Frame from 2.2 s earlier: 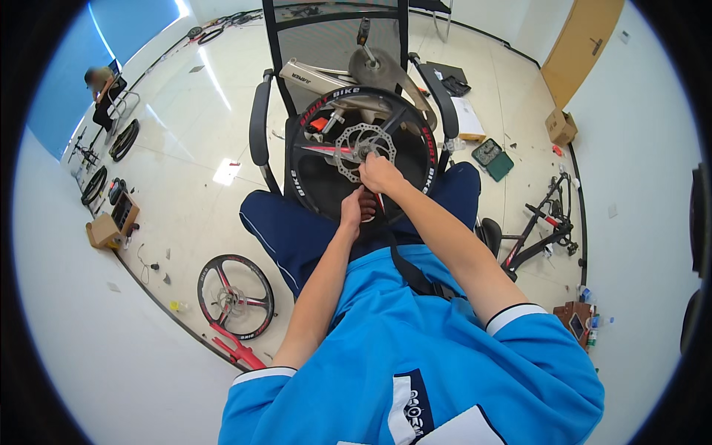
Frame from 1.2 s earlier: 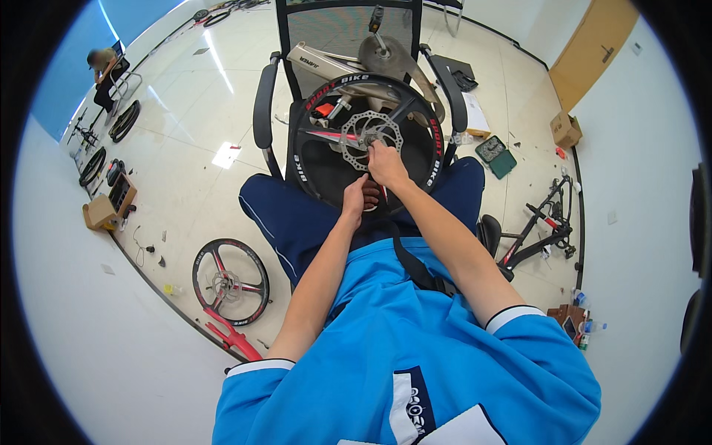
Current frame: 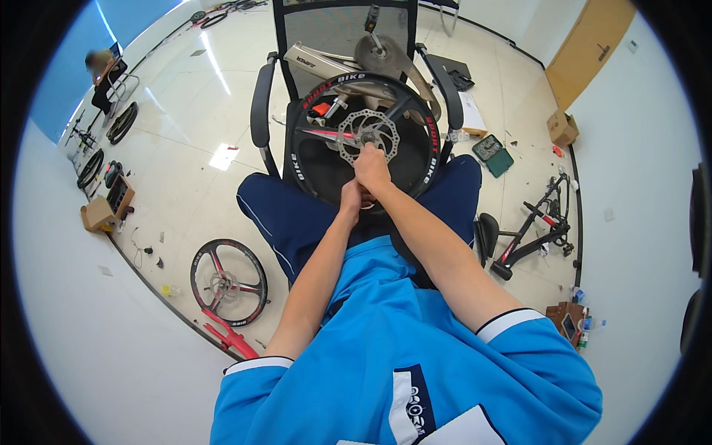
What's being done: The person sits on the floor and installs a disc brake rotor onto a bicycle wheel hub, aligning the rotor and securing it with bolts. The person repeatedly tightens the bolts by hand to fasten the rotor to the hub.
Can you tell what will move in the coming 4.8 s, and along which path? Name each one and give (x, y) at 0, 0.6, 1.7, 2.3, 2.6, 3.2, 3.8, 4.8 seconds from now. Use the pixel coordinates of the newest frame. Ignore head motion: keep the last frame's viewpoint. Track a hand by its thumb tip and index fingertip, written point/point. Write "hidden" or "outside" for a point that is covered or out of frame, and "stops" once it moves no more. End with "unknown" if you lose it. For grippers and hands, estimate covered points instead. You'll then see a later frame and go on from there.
left hand: (361, 176)/(371, 184) (360, 177)/(373, 184) (354, 157)/(354, 158) (351, 157)/(347, 153) (345, 139)/(340, 137) (344, 138)/(338, 140) (347, 142)/(343, 144) (349, 144)/(344, 146)
right hand: (360, 154)/(361, 153) (360, 143)/(362, 148) (358, 144)/(353, 151) (354, 154)/(345, 161) (388, 171)/(379, 181) (402, 179)/(393, 186) stops

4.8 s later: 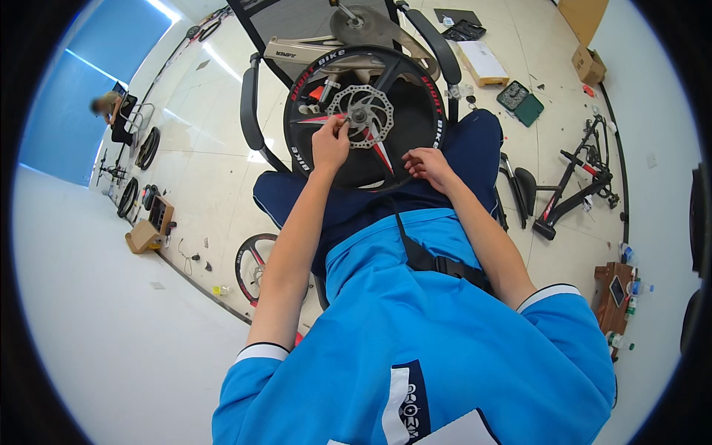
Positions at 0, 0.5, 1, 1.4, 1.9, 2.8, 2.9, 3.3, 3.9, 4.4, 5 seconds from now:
right hand: (411, 152)/(404, 160) (411, 150)/(404, 159) (411, 151)/(405, 158) (388, 106)/(390, 114) (382, 96)/(382, 106) (380, 97)/(379, 109) stops

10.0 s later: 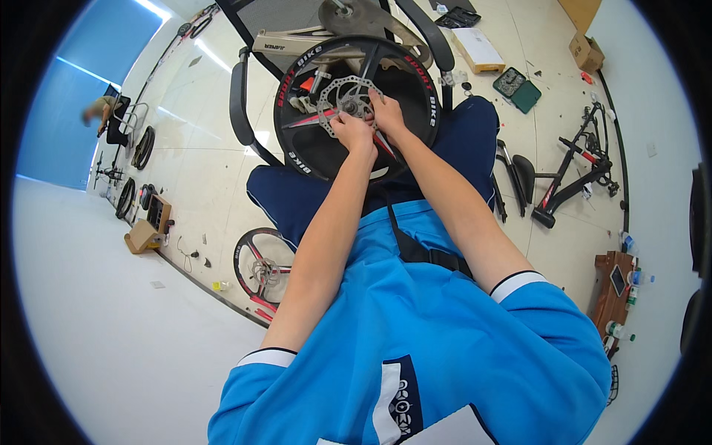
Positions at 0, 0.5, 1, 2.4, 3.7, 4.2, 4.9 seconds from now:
left hand: (342, 111)/(346, 112) (346, 110)/(349, 108) (332, 104)/(333, 102) (333, 107)/(339, 101) (341, 107)/(344, 110) (355, 105)/(364, 103) (354, 98)/(353, 93)
right hand: (369, 90)/(368, 108) (369, 90)/(368, 107) (369, 91)/(367, 109) (372, 91)/(368, 107) (374, 92)/(372, 111) (362, 107)/(361, 105) (364, 92)/(363, 89)

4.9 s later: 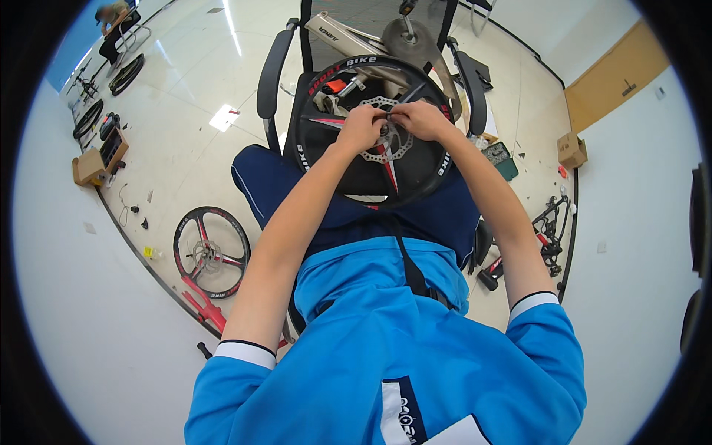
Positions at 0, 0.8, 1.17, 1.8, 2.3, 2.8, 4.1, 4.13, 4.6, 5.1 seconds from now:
left hand: (384, 120)/(384, 114) (378, 121)/(378, 117) (382, 119)/(377, 116) (380, 119)/(377, 117) (378, 118)/(378, 117) (378, 119)/(378, 118) (377, 131)/(384, 118) (377, 131)/(384, 118) (353, 135)/(337, 128) (364, 135)/(352, 131)
right hand: (395, 118)/(393, 115) (395, 115)/(393, 114) (396, 116)/(391, 107) (412, 112)/(412, 106) (412, 127)/(414, 123) (408, 135)/(412, 137) (401, 143)/(407, 149) (402, 143)/(406, 149) (401, 145)/(407, 151) (398, 144)/(397, 151)

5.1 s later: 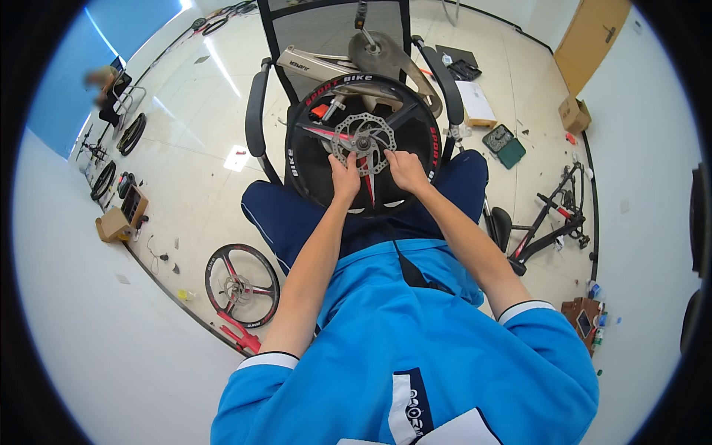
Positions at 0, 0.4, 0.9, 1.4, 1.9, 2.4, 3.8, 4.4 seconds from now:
left hand: (353, 150)/(342, 149) (351, 151)/(341, 149) (352, 153)/(344, 152) (350, 146)/(334, 139) (367, 142)/(370, 132) (367, 140)/(368, 140) (393, 155)/(369, 146) (396, 151)/(372, 144)
right hand: (387, 151)/(389, 157) (383, 152)/(387, 166) (382, 153)/(387, 166) (393, 145)/(404, 163) (382, 153)/(386, 166) (378, 158)/(385, 170) (394, 139)/(406, 156) (395, 132)/(411, 153)

